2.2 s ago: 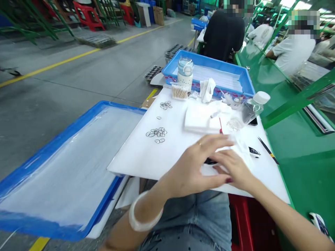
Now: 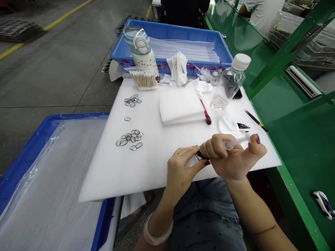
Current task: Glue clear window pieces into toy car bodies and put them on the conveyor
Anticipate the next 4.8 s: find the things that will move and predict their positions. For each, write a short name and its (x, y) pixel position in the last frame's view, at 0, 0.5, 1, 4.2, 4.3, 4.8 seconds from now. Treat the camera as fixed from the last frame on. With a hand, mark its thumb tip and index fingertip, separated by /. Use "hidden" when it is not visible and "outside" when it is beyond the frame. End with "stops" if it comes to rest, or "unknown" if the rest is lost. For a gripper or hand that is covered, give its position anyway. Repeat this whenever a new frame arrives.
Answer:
clear glue syringe: (234, 143) (232, 144) (232, 146) (189, 93) stops
white wiping cloth: (228, 126) (228, 126) (228, 126) hidden (291, 88) (262, 69)
clear plastic bottle with white cap: (229, 84) (229, 84) (229, 84) hidden (257, 92) (232, 84)
clear black-edged window piece: hidden hidden hidden hidden (172, 149) (184, 158)
left hand: (208, 158)/(204, 152) (207, 157)/(205, 153) (209, 159)/(205, 152) (168, 148)/(171, 150) (174, 151)/(174, 149) (184, 157)/(186, 152)
right hand: (261, 128)/(229, 155) (254, 130)/(226, 157) (252, 129)/(226, 157) unknown

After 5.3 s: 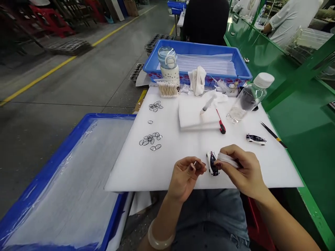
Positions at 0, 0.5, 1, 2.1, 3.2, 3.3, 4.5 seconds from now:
black and white toy car: (213, 163) (213, 163) (213, 163) (213, 162) (215, 166) (215, 164) (220, 162)
white wiping cloth: (227, 160) (219, 159) (233, 157) (226, 166) (235, 170) (231, 171) (249, 140)
clear black-edged window piece: (195, 165) (199, 166) (202, 168) (212, 164) hidden hidden hidden
left hand: (198, 166)/(199, 162) (199, 168)/(197, 163) (204, 169)/(202, 163) (209, 166)/(213, 159) (215, 172)/(216, 158) (214, 169)/(214, 157) (216, 178)/(208, 152)
right hand: (214, 162)/(217, 161) (211, 169)/(206, 164) (235, 165)/(229, 161) (220, 164)/(217, 164) (233, 169)/(227, 165) (230, 172)/(223, 167) (225, 164)/(221, 149)

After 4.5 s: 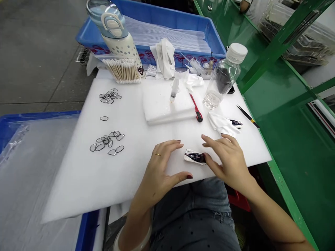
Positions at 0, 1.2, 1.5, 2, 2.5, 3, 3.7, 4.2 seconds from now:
black and white toy car: (195, 157) (317, 180) stops
black and white toy car: (236, 123) (252, 115) (181, 153) (188, 151) (195, 154) (195, 148) stops
clear glue syringe: (175, 87) (175, 87) (175, 87) (178, 93) (212, 132) (228, 128) (224, 131) (224, 130)
left hand: (193, 173)/(183, 146) (190, 166)/(190, 152) (193, 164)/(181, 140) (190, 165)/(192, 148) (201, 156)/(195, 145) (201, 148)/(195, 142) stops
right hand: (202, 156)/(197, 141) (251, 125)/(253, 105) (195, 143)/(180, 140) (171, 99)/(172, 106) (217, 138)/(206, 141) (260, 111)/(223, 143) (257, 110)/(220, 145) (249, 110)/(218, 144)

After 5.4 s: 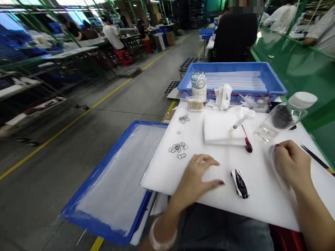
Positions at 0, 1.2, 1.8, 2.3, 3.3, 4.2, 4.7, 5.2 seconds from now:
white wiping cloth: (276, 164) (278, 161) outside (269, 187) (256, 189) (282, 190) (295, 178) (295, 178)
black tweezers with yellow band: (318, 160) (318, 160) (318, 160) (318, 160) (318, 160) (318, 160) (328, 164) (297, 193)
clear black-edged window piece: hidden hidden (206, 165) (224, 181) (235, 187) (241, 189) hidden hidden
left hand: (222, 182)/(219, 165) (203, 162)/(204, 164) (207, 165)/(209, 167) (227, 185)/(227, 179) (236, 190)/(237, 185) (237, 189)/(243, 186) (234, 191)/(244, 191) (234, 189)/(242, 190)
right hand: (276, 148)/(276, 152) (298, 148)/(296, 160) outside (261, 188)/(262, 195) (255, 185)/(252, 186) (277, 181)/(272, 180) outside/(334, 176) (285, 195)/(283, 190)

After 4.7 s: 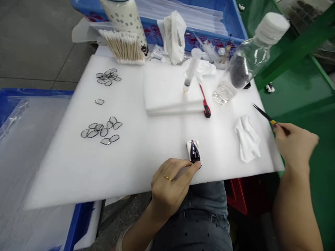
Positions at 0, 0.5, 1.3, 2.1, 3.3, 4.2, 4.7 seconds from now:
black tweezers with yellow band: (269, 118) (248, 152) hidden (221, 153) (214, 148) (275, 112) (255, 105)
left hand: (190, 165)/(199, 164) (189, 164)/(197, 163) (189, 164)/(198, 163) (194, 157)/(192, 146) (186, 157)/(192, 141) (194, 162)/(195, 152) (193, 158)/(196, 149)
right hand: (273, 127)/(270, 127) (237, 155)/(236, 151) (281, 138)/(276, 142) (210, 162)/(213, 164) (203, 159)/(206, 155) (261, 117)/(258, 113) (200, 164)/(199, 156)

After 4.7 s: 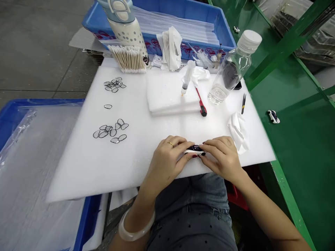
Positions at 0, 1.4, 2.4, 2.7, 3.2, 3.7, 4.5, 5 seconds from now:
black and white toy car: (195, 150) (281, 121) hidden hidden hidden hidden hidden hidden
black and white toy car: (273, 116) hidden (191, 154) (193, 153) (194, 151) stops
clear glue syringe: (187, 78) (187, 78) (203, 89) (209, 123) (228, 131) (222, 131) (221, 132) (220, 133)
left hand: (193, 151)/(195, 144) (163, 207)/(167, 187) (190, 160)/(193, 144) (192, 157)/(195, 145) (194, 154)/(194, 148) stops
right hand: (200, 156)/(199, 149) (277, 117)/(287, 110) (196, 95)/(191, 99) (209, 119)/(207, 131) (264, 108)/(222, 149) (251, 105)/(216, 147) (250, 105)/(216, 147) (240, 112)/(214, 152)

